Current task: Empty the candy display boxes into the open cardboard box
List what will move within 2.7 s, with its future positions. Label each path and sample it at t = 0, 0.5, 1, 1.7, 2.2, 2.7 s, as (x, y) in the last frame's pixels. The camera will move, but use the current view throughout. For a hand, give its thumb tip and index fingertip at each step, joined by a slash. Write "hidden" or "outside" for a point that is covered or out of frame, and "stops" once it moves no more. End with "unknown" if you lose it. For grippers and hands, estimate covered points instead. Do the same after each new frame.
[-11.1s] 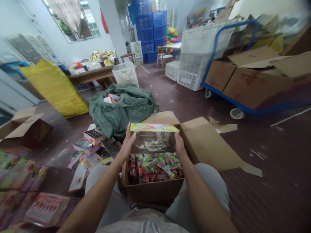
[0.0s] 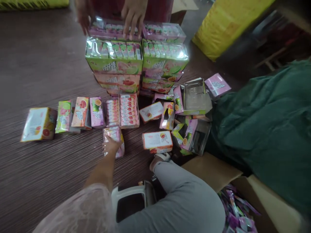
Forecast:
pink grapefruit candy display box: (114, 140) (128, 155) (211, 186) outside outside outside
left hand: (123, 142)/(105, 137) (125, 153)/(123, 144) (192, 204)/(198, 156) outside outside outside

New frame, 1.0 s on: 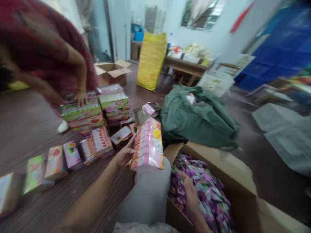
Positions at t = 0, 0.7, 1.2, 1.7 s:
pink grapefruit candy display box: (148, 145) (217, 187) (211, 192) (200, 193)
left hand: (137, 154)/(142, 136) (221, 188)/(209, 164) (219, 198)/(210, 173) (208, 197)/(202, 177)
right hand: (185, 176)/(177, 171) (227, 210)/(219, 200) (223, 197)/(201, 182) unknown

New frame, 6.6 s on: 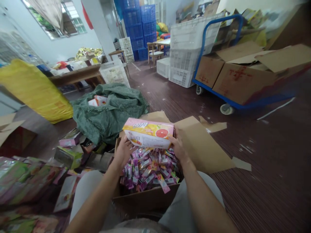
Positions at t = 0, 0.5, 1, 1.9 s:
pink grapefruit candy display box: (148, 133) (152, 136) (145, 140) (143, 138)
left hand: (127, 135)/(129, 135) (134, 132)/(134, 131) (121, 136)/(129, 135) (119, 136)/(120, 131)

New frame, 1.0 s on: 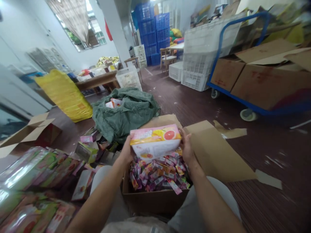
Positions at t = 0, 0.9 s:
left hand: (134, 136)/(140, 137) (133, 136)/(133, 132)
right hand: (187, 135)/(178, 129) (162, 143)/(158, 144)

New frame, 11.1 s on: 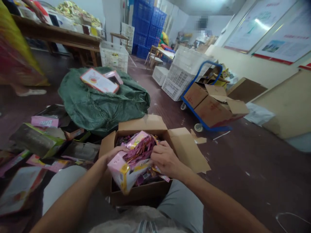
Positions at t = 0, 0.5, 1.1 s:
pink grapefruit candy display box: (132, 162) (140, 149) (141, 142)
right hand: (149, 157)/(154, 163) (148, 128)/(148, 136) (160, 140)/(158, 144)

